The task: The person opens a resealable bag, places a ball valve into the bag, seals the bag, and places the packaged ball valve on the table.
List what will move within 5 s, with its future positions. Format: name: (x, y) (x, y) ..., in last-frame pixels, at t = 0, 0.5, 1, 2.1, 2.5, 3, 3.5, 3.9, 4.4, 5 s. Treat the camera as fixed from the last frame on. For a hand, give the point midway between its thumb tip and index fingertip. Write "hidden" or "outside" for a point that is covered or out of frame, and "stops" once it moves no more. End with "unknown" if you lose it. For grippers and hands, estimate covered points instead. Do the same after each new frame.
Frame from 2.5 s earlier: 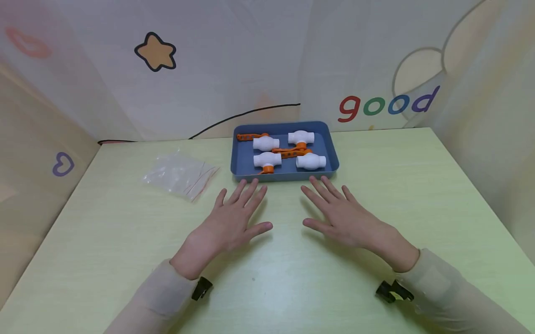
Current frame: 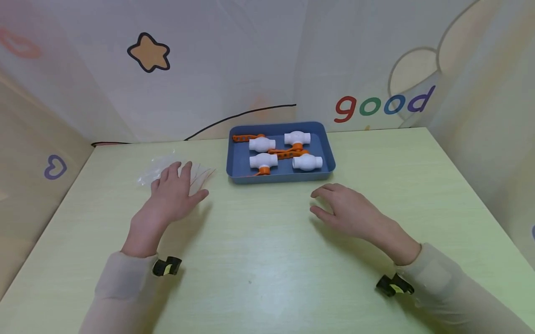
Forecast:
clear resealable plastic bag: (173, 173) (173, 173) (178, 177) (183, 178) (184, 179) (184, 179) (184, 179) (186, 183) (197, 190) (224, 195)
left hand: (205, 176) (202, 181) (208, 183) (197, 181) (196, 180) (195, 178) (198, 180) (203, 183) (215, 187) (241, 194)

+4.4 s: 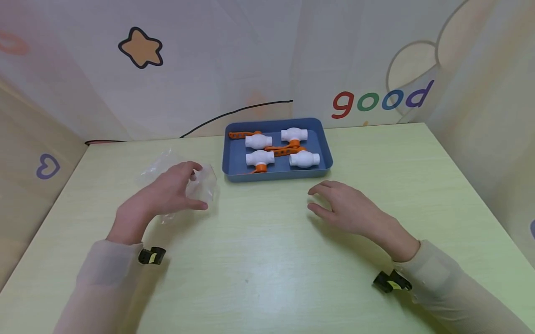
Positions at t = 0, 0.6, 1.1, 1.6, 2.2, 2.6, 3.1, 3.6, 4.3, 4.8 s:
clear resealable plastic bag: (191, 189) (219, 195) (239, 202) (257, 209) (267, 211) (271, 210) (274, 205) stops
left hand: (211, 186) (238, 193) (256, 200) (271, 207) (280, 210) (279, 207) (274, 205) stops
right hand: (309, 201) (305, 199) (301, 201) (294, 204) (290, 206) (294, 202) (296, 197) (293, 200) (287, 201) (294, 194)

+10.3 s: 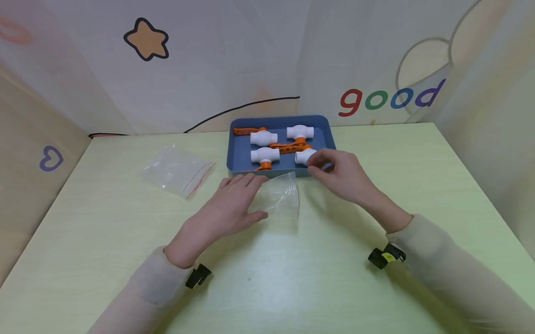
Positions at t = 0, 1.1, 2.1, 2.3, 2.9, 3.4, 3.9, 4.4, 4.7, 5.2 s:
clear resealable plastic bag: (271, 196) (270, 197) (271, 198) (271, 198) (271, 198) (271, 198) (270, 196) (264, 190) stops
white ball valve with orange handle: (308, 156) (308, 156) (308, 156) (306, 154) (304, 147) (307, 149) (313, 150) (320, 162) (323, 166) (319, 176)
left hand: (270, 196) (269, 198) (271, 198) (270, 198) (271, 199) (271, 198) (270, 196) (264, 190) stops
right hand: (309, 167) (313, 155) (313, 156) (313, 156) (312, 146) (317, 146) (323, 149) (332, 159) (336, 164) (332, 173)

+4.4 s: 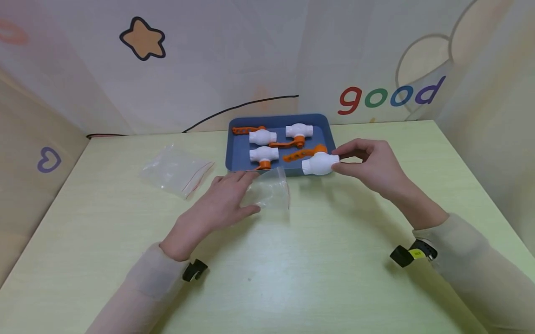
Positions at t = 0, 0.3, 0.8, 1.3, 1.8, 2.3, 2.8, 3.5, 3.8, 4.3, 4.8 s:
clear resealable plastic bag: (263, 190) (260, 188) (260, 189) (266, 191) (268, 191) (272, 192) (275, 193) stops
white ball valve with orange handle: (319, 161) (322, 165) (318, 176) (310, 183) (307, 185) (302, 188) (297, 190) (290, 194) (287, 194) (286, 193) (282, 190)
left hand: (263, 190) (261, 187) (262, 187) (267, 191) (269, 193) (273, 194) (274, 194) (281, 195) stops
right hand: (332, 158) (335, 163) (331, 172) (325, 180) (322, 182) (318, 185) (314, 188) (307, 191) (306, 192) (303, 187) (302, 184)

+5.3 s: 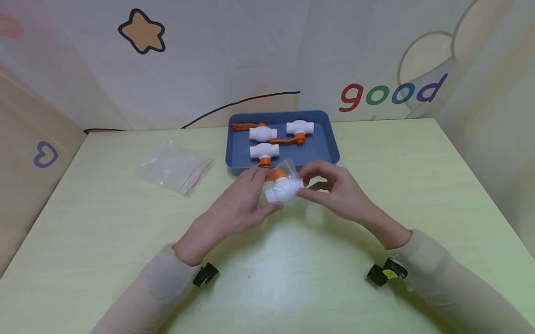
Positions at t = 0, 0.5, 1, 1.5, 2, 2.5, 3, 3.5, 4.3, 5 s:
white ball valve with orange handle: (283, 187) (283, 188) (284, 188) (285, 190) (287, 194) (290, 193) (291, 197) (291, 196) (293, 194) (296, 191)
left hand: (280, 190) (281, 189) (283, 188) (287, 189) (281, 177) (283, 183) (280, 178) (279, 177) stops
right hand: (299, 184) (300, 181) (301, 178) (303, 174) (305, 174) (306, 174) (304, 178) (303, 182) (306, 179) (310, 177)

